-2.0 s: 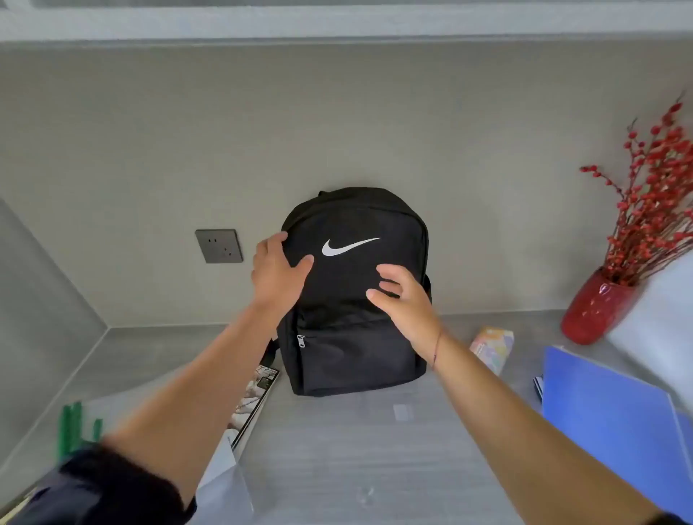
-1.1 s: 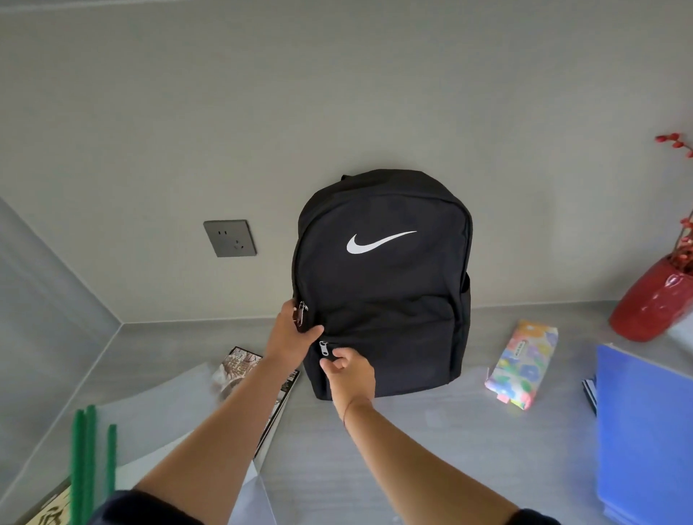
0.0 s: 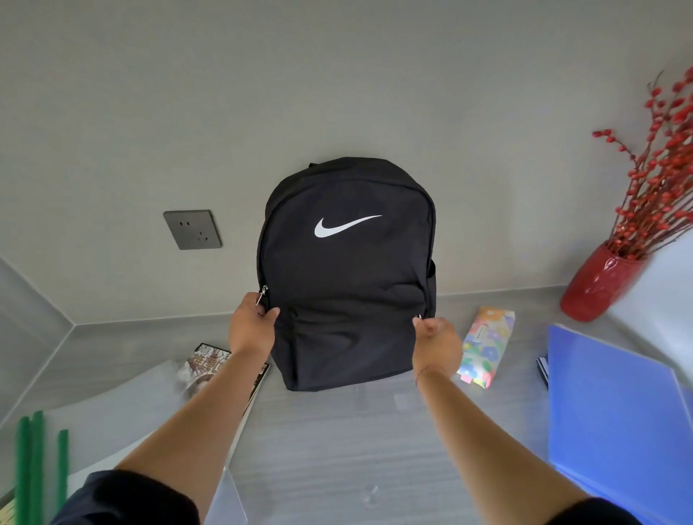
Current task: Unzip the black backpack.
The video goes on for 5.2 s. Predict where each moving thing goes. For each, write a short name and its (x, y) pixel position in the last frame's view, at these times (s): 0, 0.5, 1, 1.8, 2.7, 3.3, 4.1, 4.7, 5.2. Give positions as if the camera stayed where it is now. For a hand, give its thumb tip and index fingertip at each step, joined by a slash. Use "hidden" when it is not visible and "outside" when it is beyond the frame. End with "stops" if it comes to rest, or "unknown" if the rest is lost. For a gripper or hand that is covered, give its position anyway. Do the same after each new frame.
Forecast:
black Nike backpack: (346, 275) (360, 276) (358, 275) (361, 273) (351, 285) (350, 287) (349, 302) (361, 307) (353, 309)
left hand: (273, 309)/(267, 309) (285, 308)/(277, 295) (269, 304)/(275, 295) (273, 295)/(276, 300) (271, 294)/(279, 290) (283, 306)/(274, 308) (311, 232)/(304, 236) (382, 191)/(379, 177) (374, 179)/(370, 179)
right hand: (421, 318)/(417, 327) (362, 312)/(369, 291) (284, 301)/(279, 293) (292, 280)/(288, 283) (275, 296)/(270, 291) (275, 289)/(273, 294) (368, 186)/(363, 189) (433, 205)/(433, 206) (447, 289)/(447, 292)

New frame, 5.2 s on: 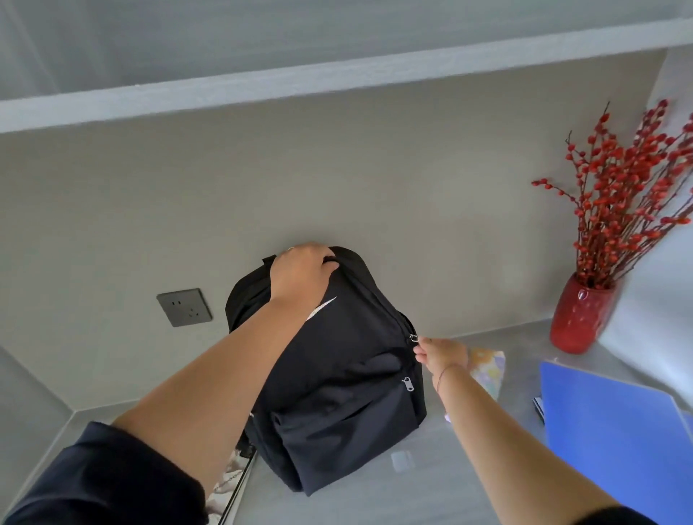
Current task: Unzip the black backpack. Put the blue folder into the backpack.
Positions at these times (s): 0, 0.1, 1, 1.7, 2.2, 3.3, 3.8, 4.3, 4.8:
black Nike backpack: (330, 371) (331, 367) (377, 476) (377, 478) (374, 488) outside outside outside (338, 459)
left hand: (332, 252)/(331, 251) (336, 253)/(333, 253) outside (267, 463)/(258, 447) outside (298, 443)/(304, 475) (306, 466)/(300, 511) (317, 452)/(294, 443) (546, 432)/(528, 418)
right hand: (422, 340)/(420, 344) (424, 342)/(420, 342) (278, 399)/(279, 404) (435, 469)/(484, 458) (430, 446)/(435, 421) (443, 484)/(449, 483) (456, 428)/(482, 462) (486, 426)/(500, 452) (686, 488)/outside

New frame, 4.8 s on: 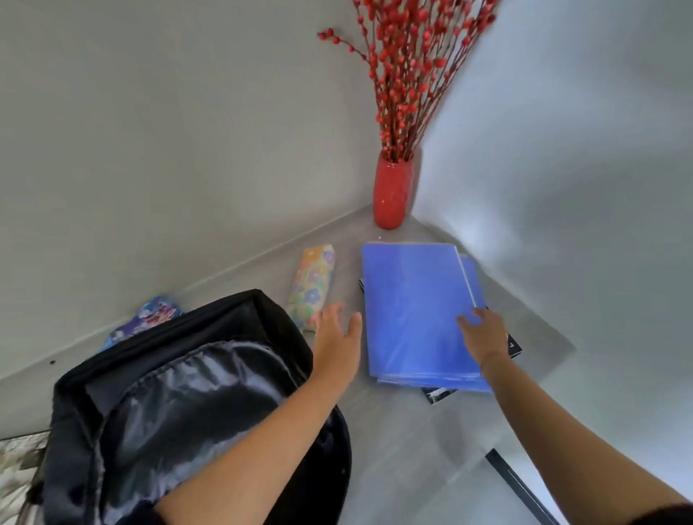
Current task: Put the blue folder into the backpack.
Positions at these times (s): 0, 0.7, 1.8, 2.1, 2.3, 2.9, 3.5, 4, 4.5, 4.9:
black Nike backpack: (195, 411) (195, 411) (195, 411) (195, 411) (195, 411) (230, 380) (238, 392) (231, 405) (224, 410) (228, 420)
blue folders: (420, 314) (436, 305) (440, 271) (407, 321) (355, 390) outside outside outside outside outside
left hand: (356, 312)/(343, 304) (387, 309)/(379, 309) (398, 299)/(386, 283) (362, 312)/(359, 303) (264, 350)/(297, 366) (168, 493)/(166, 437) (206, 454)/(196, 442) (197, 441)/(184, 439) (190, 455)/(194, 452) (191, 453)/(204, 443)
right hand: (458, 315)/(468, 311) (476, 312)/(474, 318) (474, 315)/(466, 293) (450, 316)/(438, 300) (408, 360)/(394, 344) outside outside outside (276, 485)/(306, 496) (317, 512)/(322, 522)

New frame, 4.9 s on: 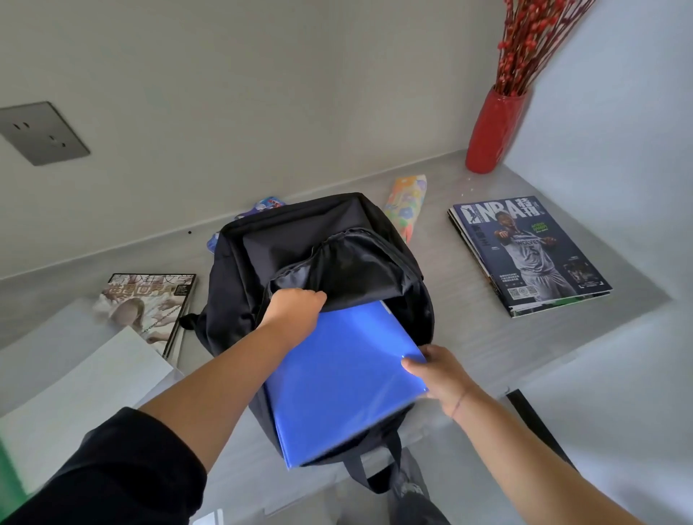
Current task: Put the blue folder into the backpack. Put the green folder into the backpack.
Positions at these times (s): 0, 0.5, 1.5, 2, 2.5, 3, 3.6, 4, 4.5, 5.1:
black Nike backpack: (318, 303) (321, 321) (330, 293) (330, 293) (330, 293) (330, 293) (330, 293) (330, 293) (330, 293) (319, 287)
blue folders: (341, 377) (338, 352) (317, 344) stops
clear folders with green spines: (76, 390) (76, 390) (76, 390) (58, 414) (75, 399) (44, 330) (108, 340) (249, 337) (408, 414) (403, 431)
left hand: (303, 303)/(311, 300) (352, 310)/(336, 276) (224, 284)/(214, 278) (2, 473)/outside (19, 448)/(3, 456) (6, 445)/outside (43, 413)/(22, 411) (180, 374)/(177, 375) (267, 348)/(290, 318) (312, 323)/(293, 284)
right hand: (405, 363)/(412, 368) (391, 311)/(391, 300) (266, 272)/(256, 273) (132, 391)/(148, 364) (156, 374)/(149, 366) (101, 324)/(80, 304) (155, 347)/(141, 340) (293, 330)/(280, 313) (447, 402)/(434, 388) (438, 418)/(422, 405)

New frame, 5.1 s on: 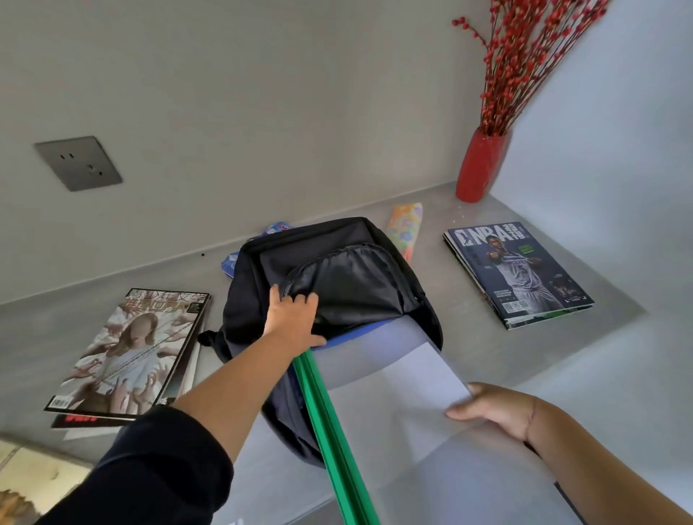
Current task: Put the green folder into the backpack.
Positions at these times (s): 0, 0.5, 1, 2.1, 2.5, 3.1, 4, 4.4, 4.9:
black Nike backpack: (330, 303) (325, 303) (328, 302) (328, 316) (331, 322) (327, 328) (329, 332) (330, 333) (313, 315)
clear folders with green spines: (417, 433) (400, 437) (388, 443) (359, 386) (362, 388) (356, 362) (350, 362) (345, 358) (336, 372)
left hand: (326, 335)/(308, 299) (321, 306)/(324, 300) (330, 296)/(326, 296) (320, 316)/(325, 310) (320, 320)/(333, 312) (312, 316)/(325, 312) (307, 336)/(318, 312) (288, 342)/(293, 334) (362, 294)/(347, 283)
right hand: (449, 419)/(433, 409) (436, 412)/(424, 407) (431, 418)/(419, 419) (387, 347)/(390, 349) (398, 368)/(402, 369) (324, 440)/(322, 361) (304, 426)/(307, 361) (287, 403)/(305, 368) (372, 331)/(358, 336)

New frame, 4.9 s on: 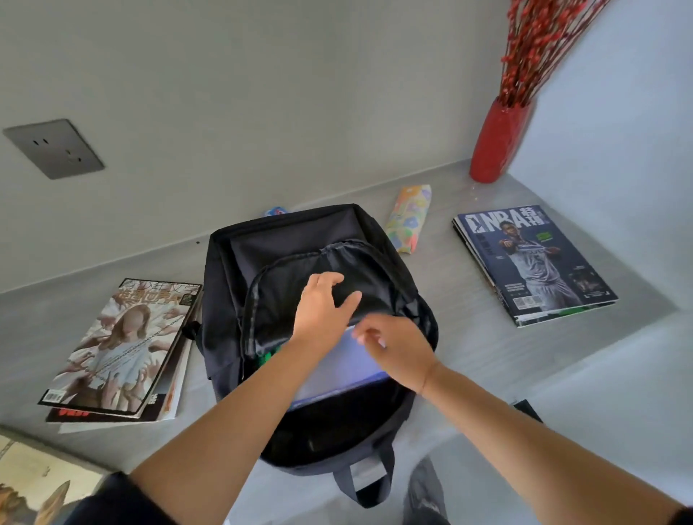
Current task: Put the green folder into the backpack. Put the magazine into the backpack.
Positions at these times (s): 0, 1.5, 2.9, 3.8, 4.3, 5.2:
black Nike backpack: (316, 330) (316, 330) (316, 330) (313, 281) (327, 327) (316, 320)
NBA magazine stack: (533, 263) (537, 223) (454, 294) (355, 407) (337, 328) (325, 325)
left hand: (358, 291)/(343, 277) (502, 238)/(495, 226) (370, 264)/(374, 287) (262, 266)/(256, 283) (272, 282)/(271, 286) (216, 319)/(212, 308)
right hand: (368, 331)/(353, 335) (558, 241)/(553, 232) (483, 306)/(471, 292) (402, 400)/(385, 387) (373, 338)/(373, 314) (251, 364)/(223, 382)

